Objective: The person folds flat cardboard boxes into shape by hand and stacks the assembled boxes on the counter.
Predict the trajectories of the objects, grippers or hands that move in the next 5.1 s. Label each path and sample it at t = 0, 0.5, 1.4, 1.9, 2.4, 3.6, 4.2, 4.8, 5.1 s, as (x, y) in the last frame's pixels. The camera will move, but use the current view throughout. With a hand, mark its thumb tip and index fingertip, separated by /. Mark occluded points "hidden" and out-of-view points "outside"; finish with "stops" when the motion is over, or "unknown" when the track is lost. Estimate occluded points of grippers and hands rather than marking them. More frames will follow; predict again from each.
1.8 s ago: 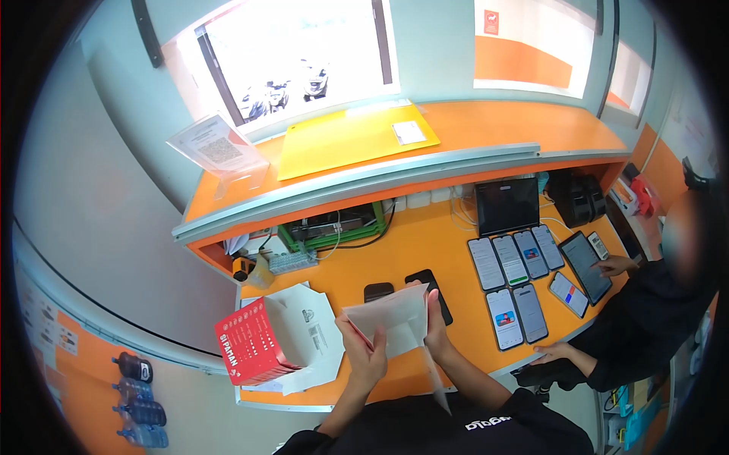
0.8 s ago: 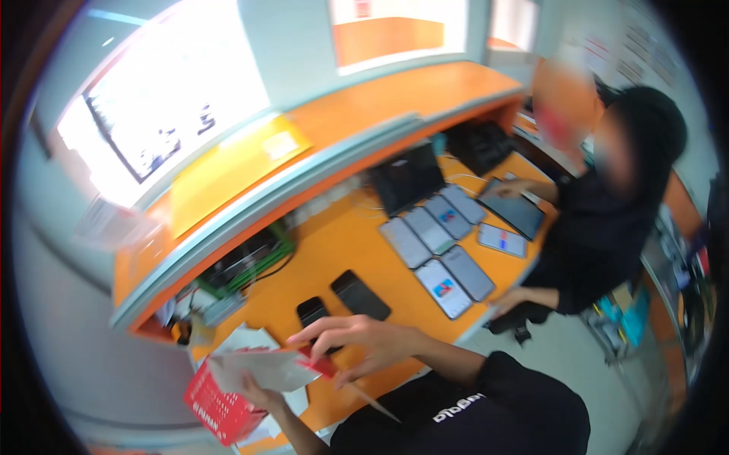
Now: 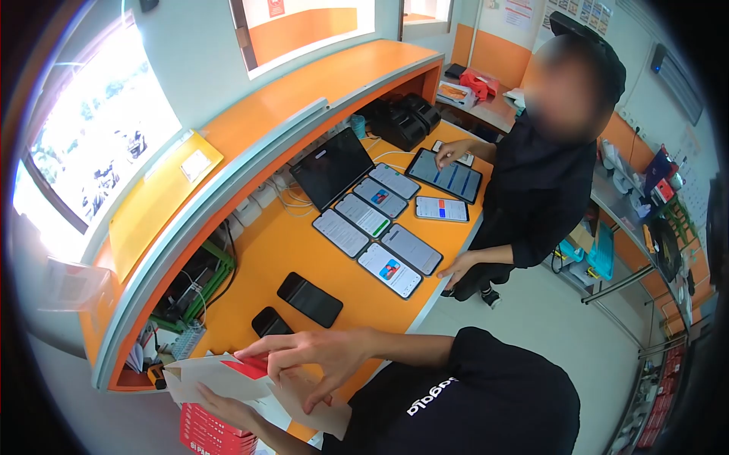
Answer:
red and white cardboard food box: (239, 379) (251, 351) (235, 326) (233, 317) (252, 346) (263, 333) (265, 333) (228, 341) (232, 345)
left hand: (200, 382)/(195, 377) (199, 400)/(218, 357) (221, 352)/(217, 338) (244, 352)/(241, 338) (248, 358)/(245, 341) (282, 361)/(262, 342) (248, 371)/(242, 355) (238, 362)/(229, 352) (243, 364)/(230, 354)
right hand: (313, 408)/(288, 381) (305, 406)/(276, 380) (302, 398)/(288, 369) (267, 356)/(247, 320) (272, 360)/(259, 336) (272, 348)/(266, 320) (293, 389)/(258, 376) (291, 365)/(262, 365) (296, 362)/(267, 364)

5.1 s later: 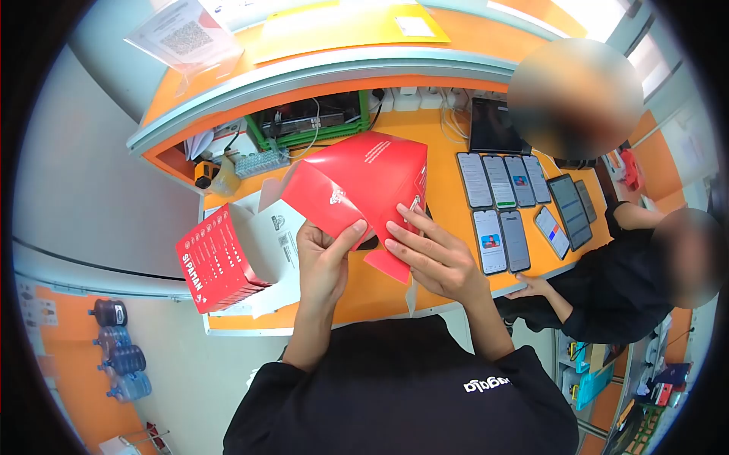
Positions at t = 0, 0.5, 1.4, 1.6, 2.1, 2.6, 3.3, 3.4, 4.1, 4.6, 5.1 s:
red and white cardboard food box: (362, 193) (352, 219) (341, 251) (358, 259) (362, 243) (397, 209) (395, 207) (392, 208) (398, 213) (419, 192) (428, 220)
left hand: (358, 219)/(349, 200) (372, 226)/(365, 208) (365, 257)/(352, 227) (370, 256)/(352, 222) (355, 243)/(343, 221) (344, 199)/(346, 184) (368, 212)/(356, 187) (367, 211)/(357, 186) (379, 217)/(364, 194) (413, 216)/(405, 183) (422, 222)/(421, 196)
right hand: (407, 255)/(391, 237) (424, 257)/(409, 239) (407, 257)/(412, 247) (409, 268)/(422, 259) (412, 281)/(427, 266) (412, 301)/(419, 254) (425, 270)/(434, 234) (426, 268)/(430, 235) (427, 270)/(443, 242) (427, 241)/(442, 217) (445, 257)/(449, 245)

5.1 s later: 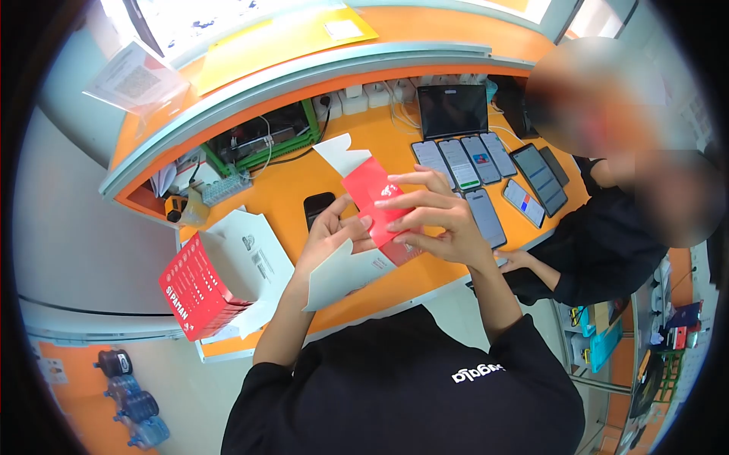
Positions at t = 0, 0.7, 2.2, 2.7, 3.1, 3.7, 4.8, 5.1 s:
red and white cardboard food box: (374, 210) (362, 252) (353, 232) (344, 232) (342, 233) (339, 241) (371, 213) (412, 207)
left hand: (368, 213)/(366, 189) (351, 272)/(349, 261) (337, 276)/(350, 267) (336, 276)/(354, 265) (335, 276)/(347, 272) (338, 275)/(355, 258) (241, 264)/(202, 256) (226, 291)/(201, 275)
right hand: (396, 243)/(396, 230) (385, 204)/(364, 165) (371, 270)/(366, 260) (369, 265)/(367, 258) (367, 268)/(362, 262) (370, 266)/(366, 251) (378, 272)/(378, 270) (411, 254)/(407, 251)

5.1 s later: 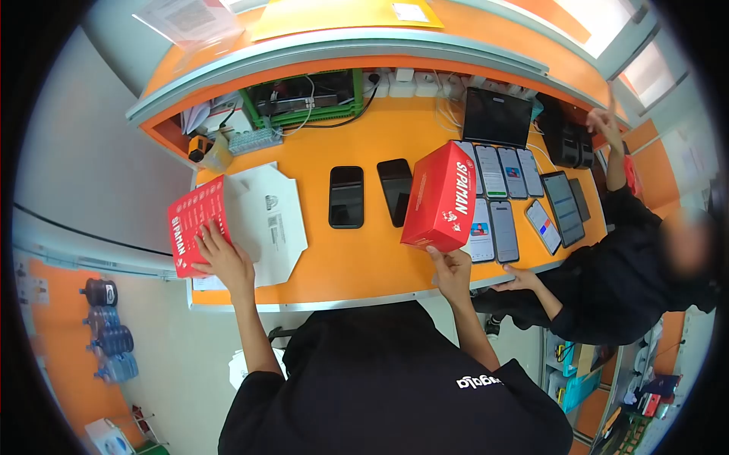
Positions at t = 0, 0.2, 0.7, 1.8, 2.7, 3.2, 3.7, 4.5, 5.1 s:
red and white cardboard food box: (440, 199) (434, 192) (350, 203) (346, 242) (347, 250) (367, 253) (343, 277) (348, 264) (346, 266)
stack of nested red cardboard boxes: (208, 227) (236, 216) (238, 220) (217, 211) stops
left hand: (232, 240)/(211, 219) (254, 241)/(238, 215) (274, 253)/(250, 225) (326, 244)/(337, 206) (333, 231)/(346, 221) (317, 226)/(341, 212) (305, 225)/(329, 217) (335, 242)/(338, 232) (319, 213)/(344, 204)
right hand: (428, 245)/(425, 242) (433, 239)/(430, 228) (350, 264)/(345, 258) (432, 231)/(445, 208) (382, 243)/(381, 225) (393, 253)/(397, 235) (374, 261)/(376, 241) (364, 258)/(364, 244) (399, 258)/(395, 231)

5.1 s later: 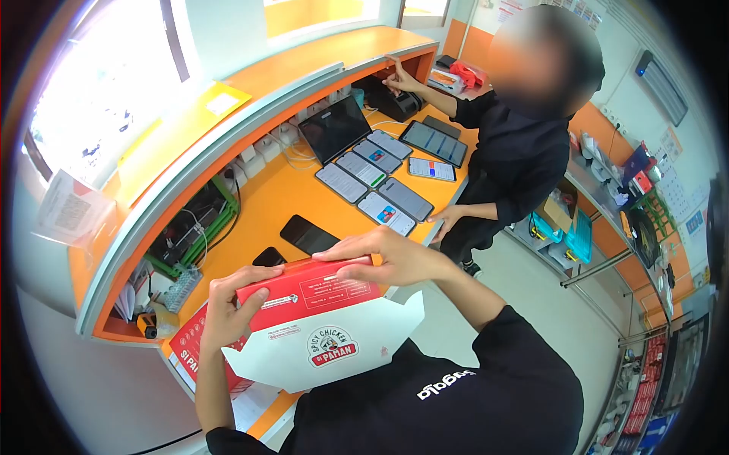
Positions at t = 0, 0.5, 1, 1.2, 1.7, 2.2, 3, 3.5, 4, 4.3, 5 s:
red and white cardboard food box: (313, 307) (319, 308) (297, 255) (306, 274) (303, 264) (270, 323) (258, 317) (254, 325) stops
stack of nested red cardboard boxes: (194, 345) (194, 345) (194, 345) (194, 345) (194, 345) (209, 359) (209, 356) (208, 358) (212, 357) (214, 356) (218, 351)
left hand: (267, 291)/(277, 271) (267, 281)/(278, 272) (249, 274)/(268, 261) (245, 275)/(266, 265) (211, 330)/(220, 311) (266, 355)/(233, 345) (267, 361)/(233, 347) (268, 367)/(233, 351) (265, 369)/(233, 351) (265, 367)/(232, 350) (270, 370)/(237, 343)
right hand: (338, 272)/(322, 259) (358, 225)/(339, 221) (376, 247)/(355, 209) (364, 249)/(345, 219) (327, 316)/(316, 314) (301, 359)/(291, 354) (281, 357)/(275, 353) (277, 361)/(271, 354) (276, 360)/(268, 354) (272, 363)/(262, 359) (278, 366)/(267, 364)

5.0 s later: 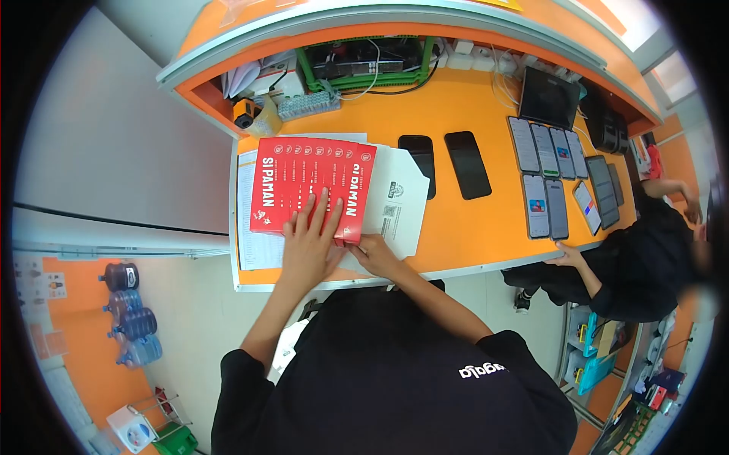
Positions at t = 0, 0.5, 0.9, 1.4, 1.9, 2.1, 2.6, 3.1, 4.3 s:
red and white cardboard food box: (358, 193) (354, 193) (347, 189) (346, 188) (309, 178) (303, 179) (309, 179) stops
stack of nested red cardboard boxes: (308, 188) (308, 191) (303, 194) (302, 194) (276, 200) (271, 203) (275, 201) stops
left hand: (341, 244)/(337, 197) (334, 169)/(318, 137) (332, 147)/(321, 140) (330, 146)/(320, 138) (264, 153)/(252, 140) (226, 200)/(200, 198) (240, 213)/(227, 208) (200, 308)/(199, 302) (329, 289)/(318, 292)
right hand: (346, 243)/(338, 233) (384, 168)/(377, 153) (355, 133)/(340, 131) (347, 134)/(332, 135) (325, 154)/(322, 145) (318, 201)/(311, 194) (315, 211)/(315, 216) (349, 213)/(346, 206) (383, 260)/(381, 257)

